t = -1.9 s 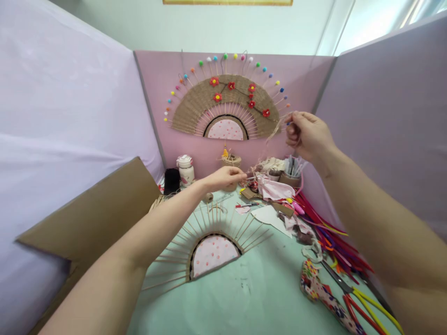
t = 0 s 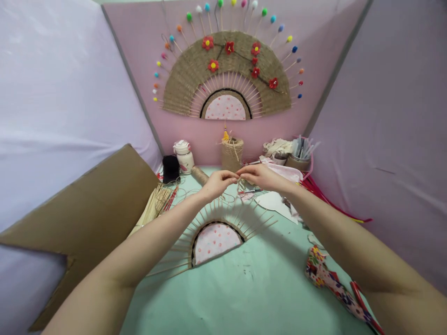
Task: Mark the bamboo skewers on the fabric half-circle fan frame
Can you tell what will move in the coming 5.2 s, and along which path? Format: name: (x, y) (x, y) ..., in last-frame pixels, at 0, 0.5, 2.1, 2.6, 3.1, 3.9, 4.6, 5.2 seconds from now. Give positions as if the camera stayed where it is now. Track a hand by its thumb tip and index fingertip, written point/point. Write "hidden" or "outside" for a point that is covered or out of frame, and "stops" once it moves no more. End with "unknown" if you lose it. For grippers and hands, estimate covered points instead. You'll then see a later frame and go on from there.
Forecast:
length of jute twine: (238, 179) (233, 173) (220, 160) (212, 121) (232, 142) (221, 159) (221, 182) (217, 198)
left hand: (238, 180)/(240, 179) (231, 170)/(229, 163) (148, 142)/(150, 145) (188, 107)/(189, 114) unknown
right hand: (241, 176)/(237, 177) (232, 176)/(233, 175) (316, 166)/(318, 170) (251, 145)/(250, 153) (293, 140)/(295, 147) unknown

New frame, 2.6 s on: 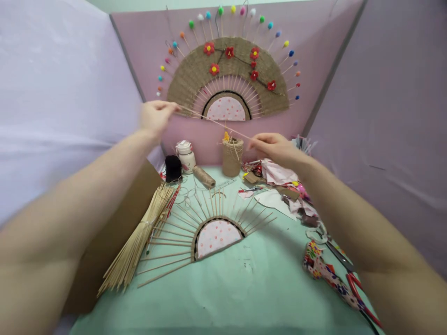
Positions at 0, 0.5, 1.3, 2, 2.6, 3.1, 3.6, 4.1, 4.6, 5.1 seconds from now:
half-circle fan frame with skewers: (217, 234) (217, 234) (217, 234) (217, 234) (217, 234) (217, 234) (212, 240) (216, 234) (231, 158) (216, 210)
length of jute twine: (213, 122) (231, 142) (221, 158) (222, 179) (218, 194) (210, 216) (161, 219) (116, 195) (166, 225) (176, 216)
right hand: (250, 144)/(249, 151) (289, 139)/(291, 145) unknown

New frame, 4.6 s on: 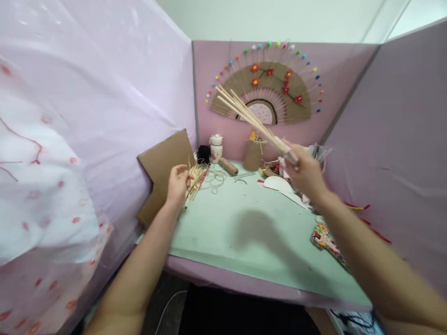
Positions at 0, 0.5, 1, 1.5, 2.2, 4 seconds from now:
half-circle fan frame with skewers: (269, 136) (246, 180) (245, 183) (252, 180) (255, 181) (255, 191)
length of jute twine: (212, 180) (219, 175) (217, 178) (227, 192) (227, 189) (218, 194)
left hand: (190, 171)/(188, 169) (233, 182)/(230, 180) (229, 180)/(228, 180) (218, 186)/(215, 182) (216, 189)/(217, 189) unknown
right hand: (286, 164)/(278, 145) (253, 187)/(248, 176) (252, 195)/(251, 200) (259, 187)/(260, 185) (261, 188)/(261, 186) (220, 197)/(217, 197)

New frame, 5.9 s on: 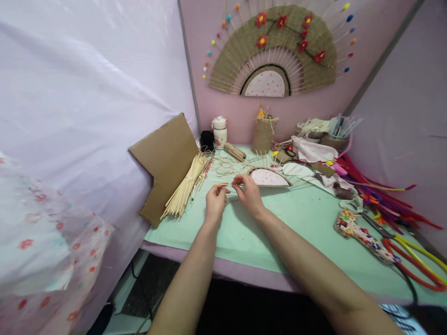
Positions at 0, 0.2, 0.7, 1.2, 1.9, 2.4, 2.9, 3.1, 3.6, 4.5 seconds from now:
length of jute twine: (230, 184) (229, 184) (235, 188) (235, 194) (224, 197) (224, 196) (221, 192) (206, 210) stops
floral-patterned glue gun: (358, 233) (358, 233) (359, 225) (347, 228) (240, 196) (235, 199) (320, 213) (343, 217) (382, 232) (382, 232)
white lace strip: (351, 205) (351, 205) (351, 205) (351, 205) (351, 205) (351, 205) (351, 205) (351, 205) (350, 202) (268, 172)
right hand: (235, 185)/(234, 182) (233, 185)/(230, 182) (354, 231)/(361, 221) (349, 241)/(338, 226) (246, 196)/(245, 204) (243, 197)/(243, 207) (318, 220)/(318, 213) (332, 226)/(334, 218) (352, 206)/(351, 208) (271, 172)/(274, 177)

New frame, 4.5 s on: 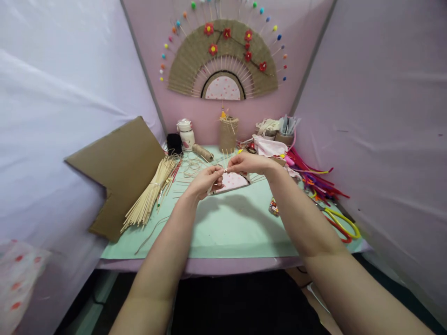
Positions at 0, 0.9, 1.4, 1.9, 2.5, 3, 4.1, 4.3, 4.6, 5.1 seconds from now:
white lace strip: (226, 171) (232, 190) (232, 187) (233, 181) (226, 198) (230, 170) (216, 171) (218, 170) (219, 172) (216, 173)
left hand: (227, 168)/(224, 174) (216, 193)/(217, 194) (211, 189)/(213, 189) (210, 188)/(211, 186) (231, 185)/(230, 178) (219, 169)/(215, 169) (212, 179)/(214, 174) (216, 178)/(215, 178) (216, 183)/(214, 183) (209, 187)/(210, 180)
right hand: (227, 171)/(231, 175) (252, 185)/(248, 186) (255, 179)/(252, 176) (254, 168)/(255, 167) (228, 175)/(229, 172) (234, 167)/(235, 168) (218, 167)/(216, 168) (219, 165)/(216, 165) stops

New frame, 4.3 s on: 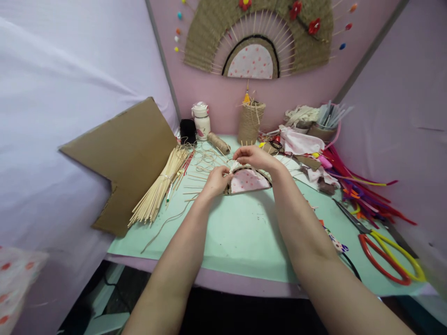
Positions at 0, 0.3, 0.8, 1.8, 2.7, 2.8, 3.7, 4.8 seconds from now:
white lace strip: (236, 167) (237, 169) (233, 170) (246, 182) (260, 170) (260, 170) (265, 174) (267, 176)
left hand: (233, 176)/(232, 176) (232, 182)/(230, 182) (224, 186)/(225, 178) (257, 165)/(256, 159) (262, 168)/(265, 168) (262, 168)/(265, 168) (265, 167)/(267, 175) (265, 170)/(268, 177)
right hand: (238, 161)/(234, 161) (240, 160)/(239, 159) (240, 161)/(237, 160) (262, 156)/(261, 157) (274, 189)/(267, 185) (274, 190)/(267, 187) (270, 188)/(268, 184) (275, 186)/(268, 188)

